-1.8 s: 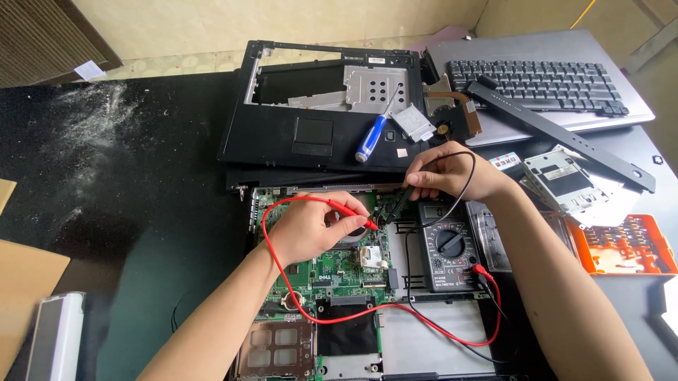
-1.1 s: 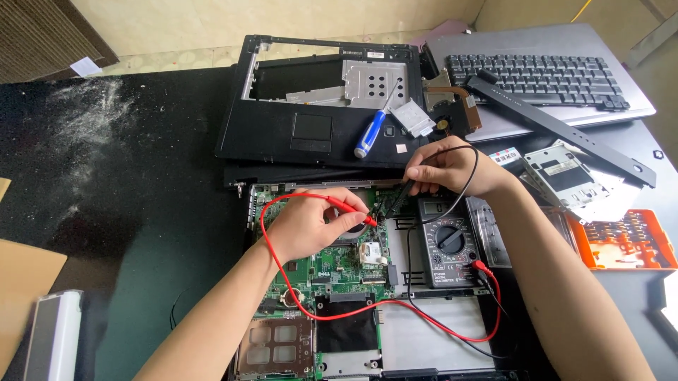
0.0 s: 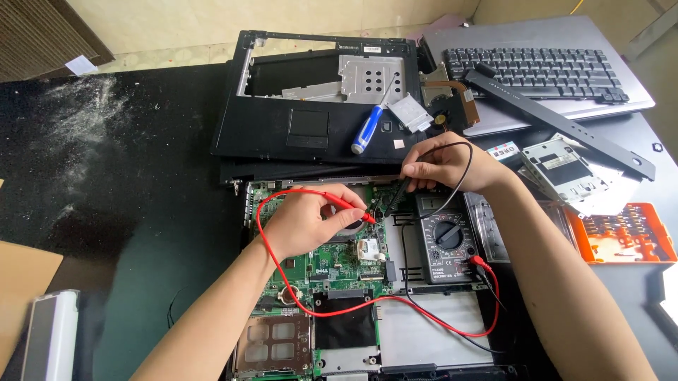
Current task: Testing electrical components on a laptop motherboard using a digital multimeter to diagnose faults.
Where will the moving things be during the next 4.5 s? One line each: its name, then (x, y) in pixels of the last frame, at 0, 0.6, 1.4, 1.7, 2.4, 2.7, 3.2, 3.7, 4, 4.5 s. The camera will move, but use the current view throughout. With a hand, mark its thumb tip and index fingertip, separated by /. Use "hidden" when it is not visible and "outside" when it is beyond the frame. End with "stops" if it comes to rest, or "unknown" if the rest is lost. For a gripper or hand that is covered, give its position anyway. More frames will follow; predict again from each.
red multimeter probe: (351, 207) (350, 208) (350, 209) (329, 185) (235, 200) (225, 200) (221, 197) (223, 210) (222, 219) (232, 225)
black multimeter probe: (404, 186) (405, 186) (404, 186) (403, 187) (305, 190) (285, 187) (279, 219) (285, 236) stops
left hand: (359, 213)/(364, 215) (360, 215)/(365, 216) (358, 215)/(364, 216) (332, 184)/(337, 182) (238, 188)/(249, 201) (229, 186)/(242, 202) (222, 184)/(238, 195) (240, 211)/(238, 208) (245, 222)/(237, 221) (249, 223)/(246, 228)
right hand: (402, 171)/(403, 178) (402, 171)/(403, 178) (402, 169)/(403, 177) (402, 178)/(403, 175) (307, 182)/(309, 180) (287, 193)/(288, 187) (260, 228)/(272, 225) (279, 235)/(281, 241) (283, 228)/(285, 231) (277, 233)/(282, 236)

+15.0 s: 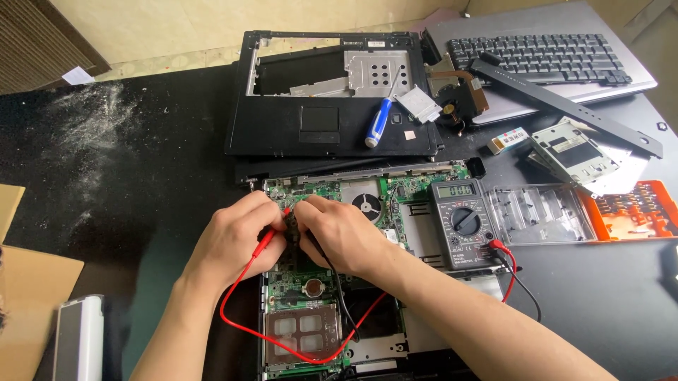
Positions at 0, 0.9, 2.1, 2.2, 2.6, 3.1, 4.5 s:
red multimeter probe: (270, 234) (242, 185) (262, 194) stops
black multimeter probe: (308, 232) (336, 188) (332, 195) stops
left hand: (277, 227)/(278, 235) (254, 182)/(249, 182) (278, 195)/(271, 193) stops
right hand: (306, 231)/(308, 232) (320, 185)/(334, 195) (313, 193)/(326, 203) stops

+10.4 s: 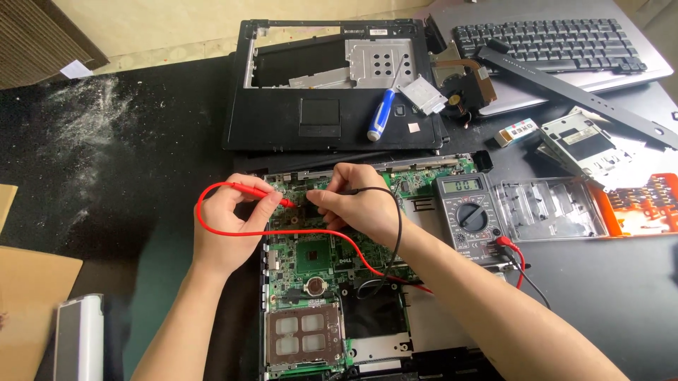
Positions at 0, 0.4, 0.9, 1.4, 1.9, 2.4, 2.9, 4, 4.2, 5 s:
red multimeter probe: (263, 195) (269, 200) (272, 221) (270, 226) (270, 231) (272, 233) (272, 225) stops
black multimeter probe: (332, 196) (331, 197) (331, 198) (331, 198) (331, 200) (313, 227) (312, 223) (322, 217) (327, 212) (328, 213)
left hand: (278, 193)/(272, 189) (285, 197)/(279, 197) (286, 210)/(285, 215) (282, 211)/(284, 220) (280, 214)/(284, 226) (283, 219)/(283, 230) (283, 215)/(285, 221) (285, 217)/(280, 227) stops
right hand: (310, 194)/(323, 200) (311, 198)/(322, 204) (310, 197)/(322, 204) (311, 197)/(323, 205) (309, 198)/(322, 206) (301, 220)/(314, 228) (312, 217)/(316, 221) (316, 211)/(324, 216) (316, 209)/(324, 212) (315, 211)/(321, 211)

